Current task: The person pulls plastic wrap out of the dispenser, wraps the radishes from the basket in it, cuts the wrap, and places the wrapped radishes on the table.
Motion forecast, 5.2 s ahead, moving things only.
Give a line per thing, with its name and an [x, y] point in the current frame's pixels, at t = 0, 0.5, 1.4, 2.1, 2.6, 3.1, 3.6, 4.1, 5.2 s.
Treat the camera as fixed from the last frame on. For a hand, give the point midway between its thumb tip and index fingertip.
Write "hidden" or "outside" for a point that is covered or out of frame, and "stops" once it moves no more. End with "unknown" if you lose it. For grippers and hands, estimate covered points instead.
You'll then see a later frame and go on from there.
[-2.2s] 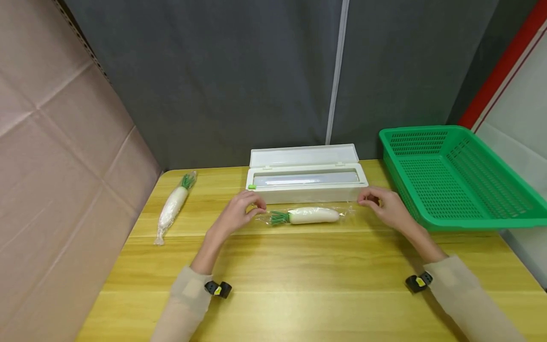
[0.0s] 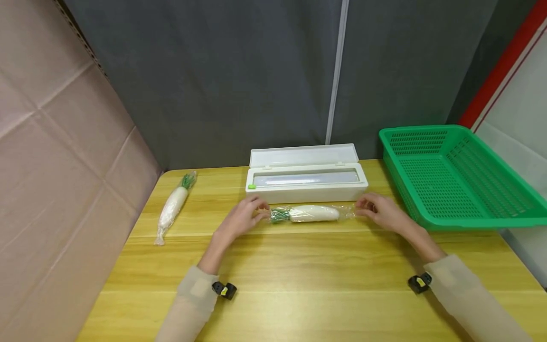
white radish in plastic wrap: [309, 214] [309, 213] [310, 208] [311, 196] [310, 192] [314, 192] [317, 195] [314, 196] [312, 199]
left hand: [269, 215] [273, 214] [270, 215] [266, 204] [267, 194] [270, 197] [270, 197] [268, 196] [272, 187]
right hand: [358, 212] [344, 212] [350, 207] [355, 194] [358, 191] [361, 186] [366, 188] [362, 194] [329, 210]

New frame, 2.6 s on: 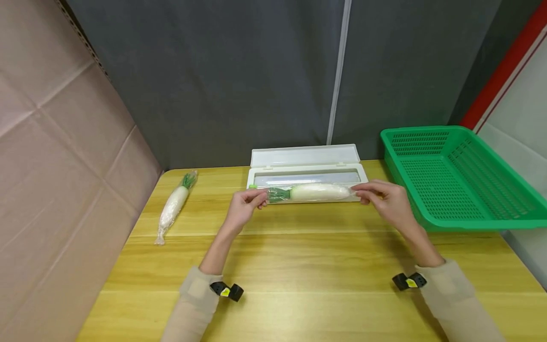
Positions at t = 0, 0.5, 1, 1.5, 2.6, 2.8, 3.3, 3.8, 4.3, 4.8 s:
white radish in plastic wrap: [311, 192] [315, 193] [317, 195] [315, 196] [313, 200] [312, 195] [307, 187] [293, 185] [283, 183] [263, 181]
left hand: [268, 194] [271, 198] [270, 197] [268, 196] [272, 188] [273, 184] [282, 184] [294, 187] [283, 183] [263, 178]
right hand: [359, 191] [362, 187] [367, 189] [363, 194] [330, 210] [328, 206] [322, 199] [305, 200] [297, 201] [303, 202]

